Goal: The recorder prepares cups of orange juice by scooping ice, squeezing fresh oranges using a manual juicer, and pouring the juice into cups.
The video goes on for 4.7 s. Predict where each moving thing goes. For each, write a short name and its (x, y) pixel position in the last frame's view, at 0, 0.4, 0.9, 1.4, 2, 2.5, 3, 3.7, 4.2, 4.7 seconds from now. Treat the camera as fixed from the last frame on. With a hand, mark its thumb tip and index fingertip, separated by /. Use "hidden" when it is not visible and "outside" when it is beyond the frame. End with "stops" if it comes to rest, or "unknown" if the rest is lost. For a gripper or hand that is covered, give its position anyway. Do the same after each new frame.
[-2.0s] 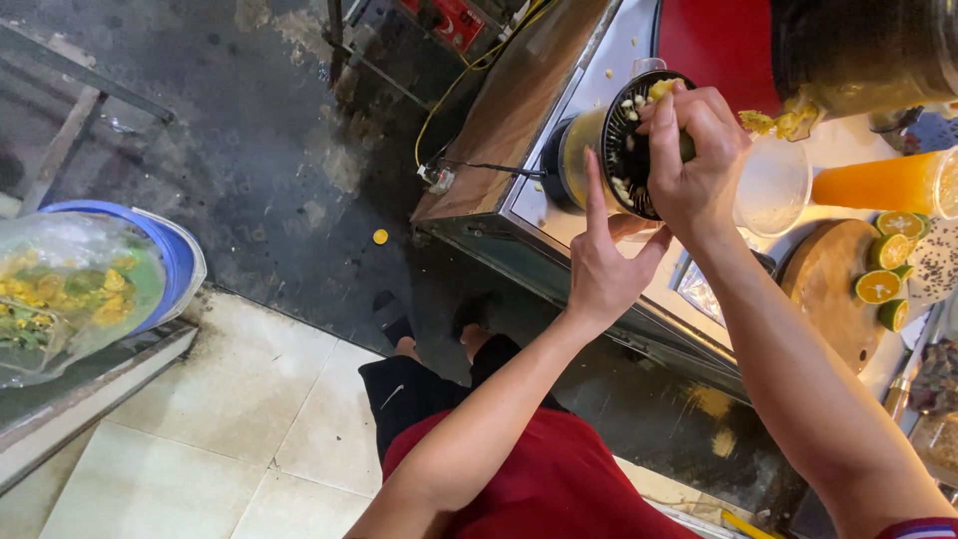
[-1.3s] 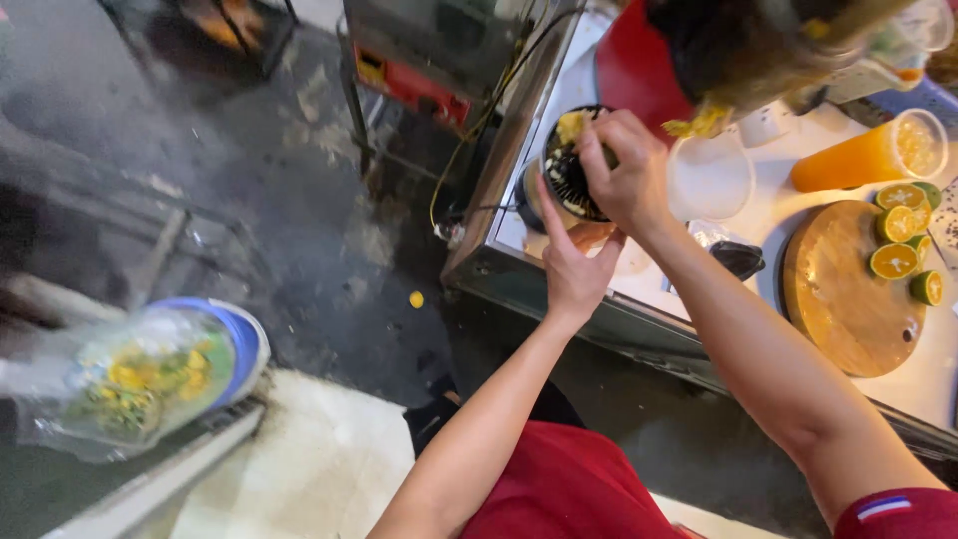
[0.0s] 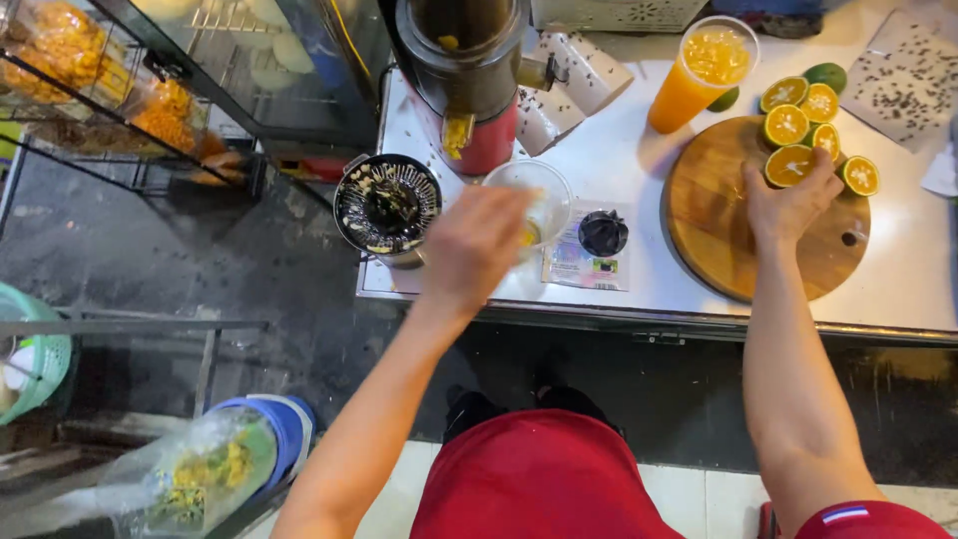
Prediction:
clear plastic cup: (530, 205) (505, 179) (490, 172) stops
green-skinned orange half: (789, 165) (783, 157) (629, 193) (333, 216) (327, 208) (319, 214) (311, 216) (319, 212) (343, 200) (472, 164)
left hand: (501, 212)/(507, 192) (528, 229)/(535, 205) (426, 247)/(390, 225) (428, 249)/(336, 242) (430, 250)/(353, 234) (432, 250)/(355, 233) (431, 250)/(357, 233) (431, 250)/(355, 232) (425, 251)/(344, 233) (440, 264)/(367, 250)
right hand: (752, 170)/(827, 147) (768, 176)/(804, 154) (678, 156)/(643, 154) (336, 212)/(336, 201) (349, 182)/(363, 187) (353, 181)/(364, 193) (345, 184)/(361, 196) (350, 181)/(360, 193) (342, 176)/(353, 183) (505, 137)/(506, 113)

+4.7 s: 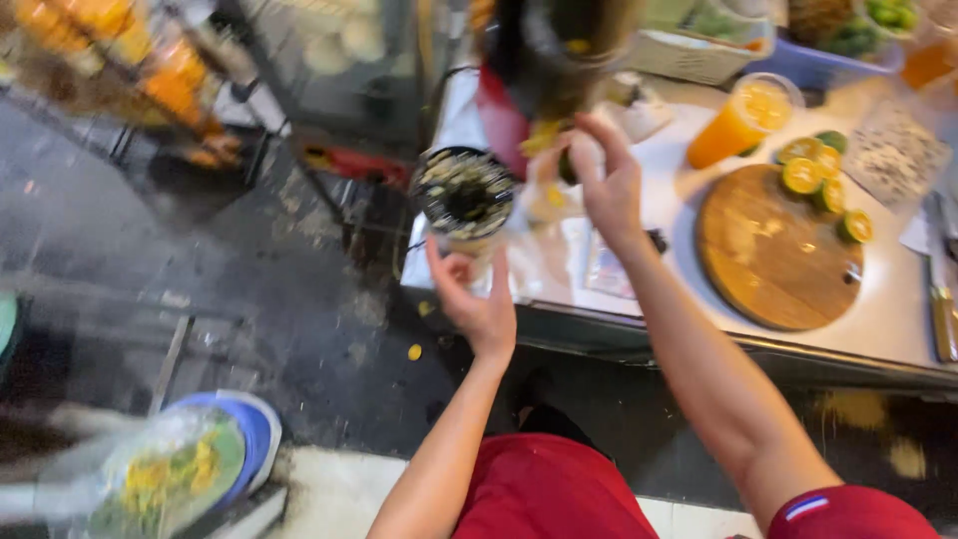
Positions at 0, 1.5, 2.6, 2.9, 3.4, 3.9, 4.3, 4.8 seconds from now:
green-skinned orange half: (801, 177) (465, 184) (490, 178) (489, 178) (494, 179) (494, 180) (472, 190) (533, 143)
left hand: (513, 256)/(443, 235) (493, 240)/(410, 229) (507, 238)/(420, 221) (507, 239)/(421, 220) (504, 240)/(418, 221) (500, 241)/(419, 220) (498, 244)/(416, 220) (495, 238)/(410, 219)
right hand: (592, 145)/(593, 124) (428, 193)/(434, 172) (419, 174)/(427, 184) (423, 175)/(425, 186) (429, 174)/(432, 187) (427, 175)/(432, 186) (424, 186)/(428, 185) (533, 112)/(510, 111)

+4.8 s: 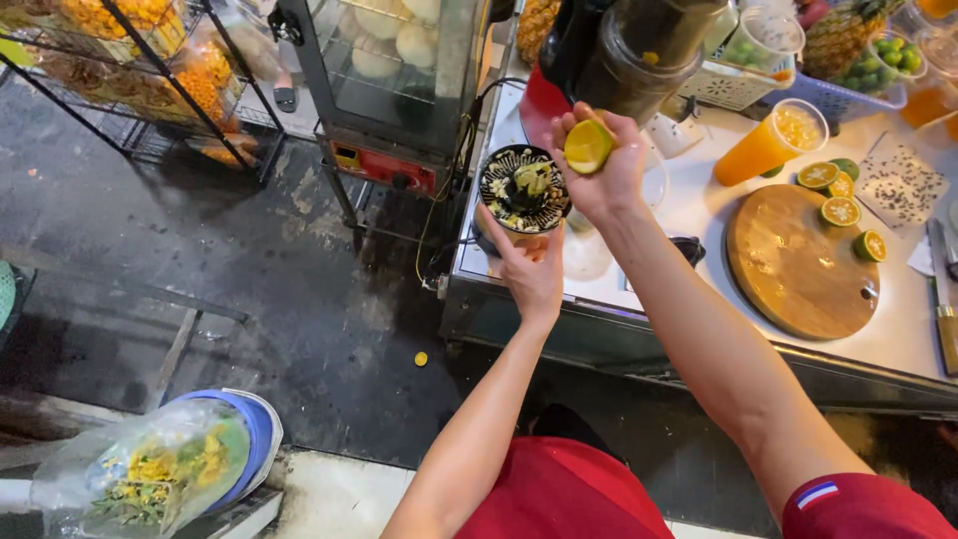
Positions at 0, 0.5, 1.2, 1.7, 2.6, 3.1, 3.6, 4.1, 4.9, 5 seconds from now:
green-skinned orange half: (588, 145) (604, 195) stops
green-skinned orange half: (838, 211) (838, 211) (832, 239) (541, 163) (694, 159) (563, 159) (545, 175) (553, 173) (548, 179) (547, 181)
left hand: (562, 227)/(478, 207) (710, 232)/(696, 203) (847, 256)/(852, 187) (565, 234)/(495, 219) (587, 164)/(587, 150) (566, 237)/(527, 221) (571, 240)/(490, 220) stops
right hand: (607, 111)/(586, 109) (750, 162)/(750, 139) (869, 229)/(829, 215) (522, 167)/(533, 153) (678, 138)/(664, 140) (542, 161)/(553, 147) (503, 170)/(512, 171) (507, 160)/(513, 172) (504, 169)/(514, 177) (505, 169)/(513, 178)

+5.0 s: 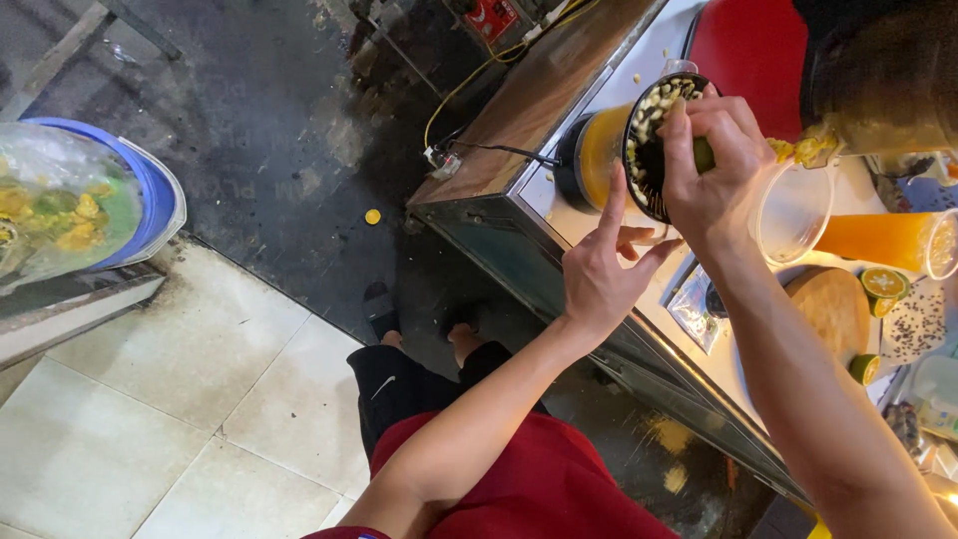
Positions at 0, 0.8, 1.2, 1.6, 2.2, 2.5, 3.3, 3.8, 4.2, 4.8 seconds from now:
green-skinned orange half: (700, 154) (693, 149) (639, 128) (787, 184) (731, 217) stops
green-skinned orange half: (885, 283) (885, 283) (885, 283) (885, 283) (885, 283) (858, 272) (797, 176) (702, 148) (703, 155) (706, 157)
left hand: (680, 248)/(614, 167) (678, 247)/(607, 152) (681, 243)/(617, 125) (685, 233)/(616, 132) (885, 362)/(903, 330) (850, 284)/(876, 261) (686, 257)/(649, 199) (676, 245)/(605, 159) stops
right hand: (679, 112)/(678, 131) (679, 107)/(679, 122) (672, 122)/(680, 128) (892, 190)/(895, 149) (927, 401)/(924, 383) (864, 424)/(858, 406) (797, 167)/(798, 152) (663, 123)/(678, 120) (679, 112)/(675, 129) (688, 116)/(672, 132)

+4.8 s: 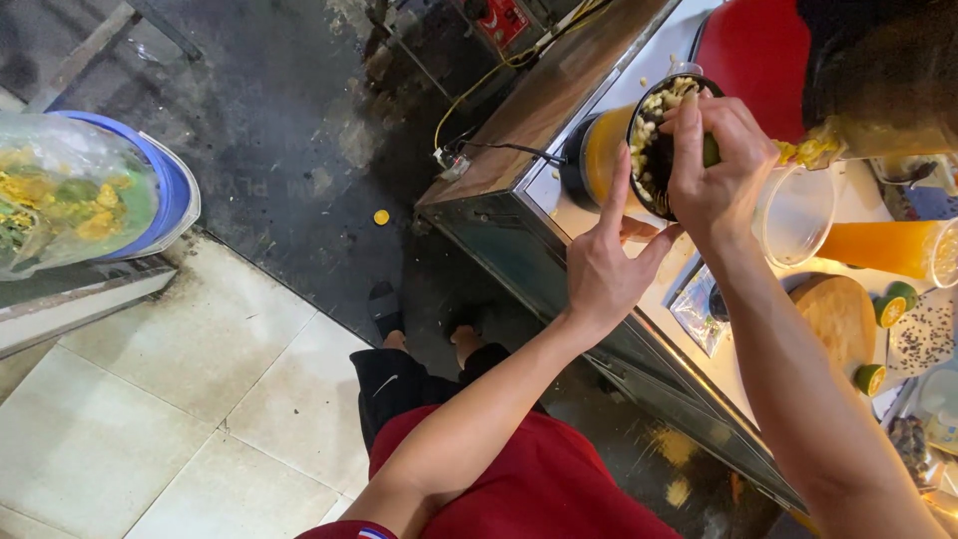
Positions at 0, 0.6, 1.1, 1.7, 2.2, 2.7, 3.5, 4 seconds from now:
green-skinned orange half: (709, 150) (686, 151) (671, 151) (718, 193) (752, 223) (752, 223) (752, 223) hidden
green-skinned orange half: (870, 379) (870, 379) (870, 379) (870, 379) (870, 379) (866, 383) (751, 165) (695, 147)
left hand: (680, 235)/(616, 148) (674, 234)/(617, 150) (662, 236)/(601, 153) (687, 239)/(625, 149) (670, 279)/(637, 228) (860, 401)/(902, 375) (692, 268)/(656, 211) (673, 233)/(605, 154)
right hand: (692, 107)/(676, 124) (677, 118)/(677, 124) (666, 123)/(667, 126) (764, 93)/(735, 98) (858, 226)/(865, 204) (897, 472)/(886, 453) (774, 160)/(764, 145) (661, 120)/(673, 128)

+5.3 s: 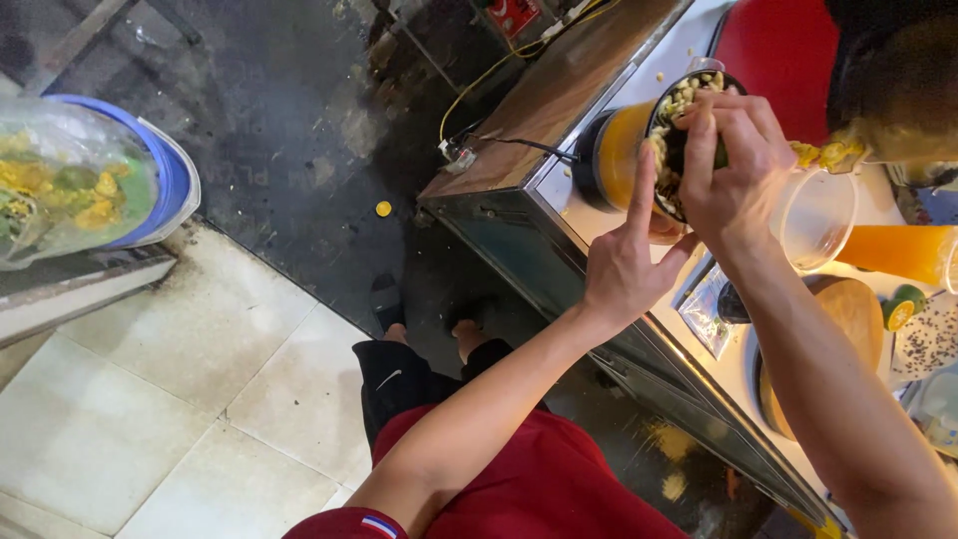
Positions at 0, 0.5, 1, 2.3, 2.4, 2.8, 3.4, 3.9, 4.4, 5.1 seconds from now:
green-skinned orange half: (720, 151) (717, 150) (711, 146) (766, 221) (766, 221) (766, 221) (766, 221) (766, 221) hidden hidden
green-skinned orange half: (898, 314) (898, 314) (898, 314) (898, 314) (898, 314) (943, 345) (894, 223) (732, 146) stops
left hand: (703, 243)/(636, 151) (701, 242)/(636, 152) (694, 243)/(632, 152) (865, 371)/(890, 347) (877, 355)/(899, 328) (921, 359)/outside (727, 284)/(715, 234) (697, 233)/(622, 152) stops
right hand: (710, 114)/(695, 124) (711, 113)/(696, 120) (706, 110)/(694, 115) outside (932, 427)/(932, 408) (888, 423)/(878, 402) (905, 198)/(860, 189) (676, 129)/(704, 122) (702, 100)/(710, 113) (710, 94)/(690, 116)

